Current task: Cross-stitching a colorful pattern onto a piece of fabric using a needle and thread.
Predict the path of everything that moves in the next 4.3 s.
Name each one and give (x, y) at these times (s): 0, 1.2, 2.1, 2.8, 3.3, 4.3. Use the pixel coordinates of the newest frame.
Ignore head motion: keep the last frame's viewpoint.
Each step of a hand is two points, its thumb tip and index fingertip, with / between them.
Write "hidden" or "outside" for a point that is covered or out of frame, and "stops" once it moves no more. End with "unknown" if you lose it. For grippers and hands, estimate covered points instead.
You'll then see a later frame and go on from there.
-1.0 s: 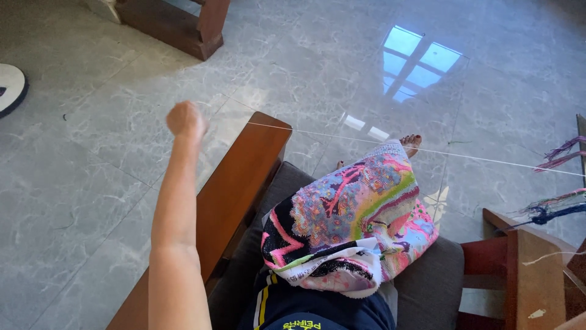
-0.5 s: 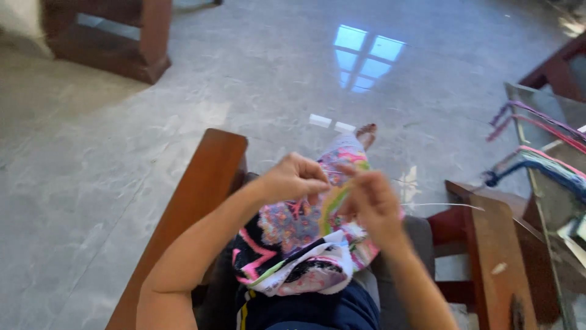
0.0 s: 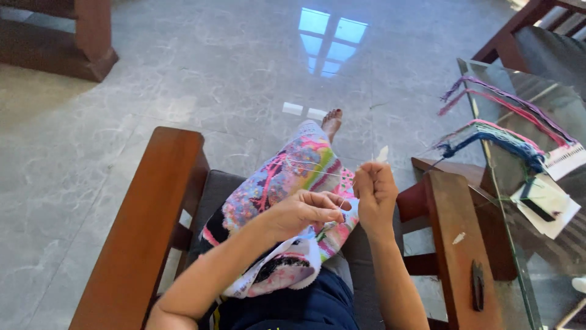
white embroidery thread with needle: (320, 172) (311, 177) (302, 164) (299, 175) (305, 181) (313, 178)
left hand: (338, 218)/(342, 218) (344, 213)/(344, 213) (328, 191)/(332, 188) (333, 205)/(330, 212) (334, 211)/(329, 218) (314, 221)/(303, 212)
right hand: (362, 171)/(360, 172) (352, 186)/(347, 184) (335, 215)/(331, 218) (354, 201)/(349, 203) (351, 199)/(346, 198) (367, 194)/(366, 191)

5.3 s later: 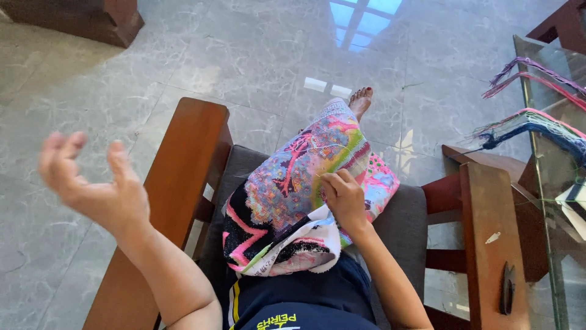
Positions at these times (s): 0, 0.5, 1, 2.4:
left hand: (115, 145)/(85, 137) (188, 146)/(175, 137) (221, 192)/(220, 185) (270, 259)/(272, 248)
right hand: (323, 180)/(323, 177) (314, 175)/(314, 174) (312, 172)/(311, 172) (291, 181)/(291, 181)

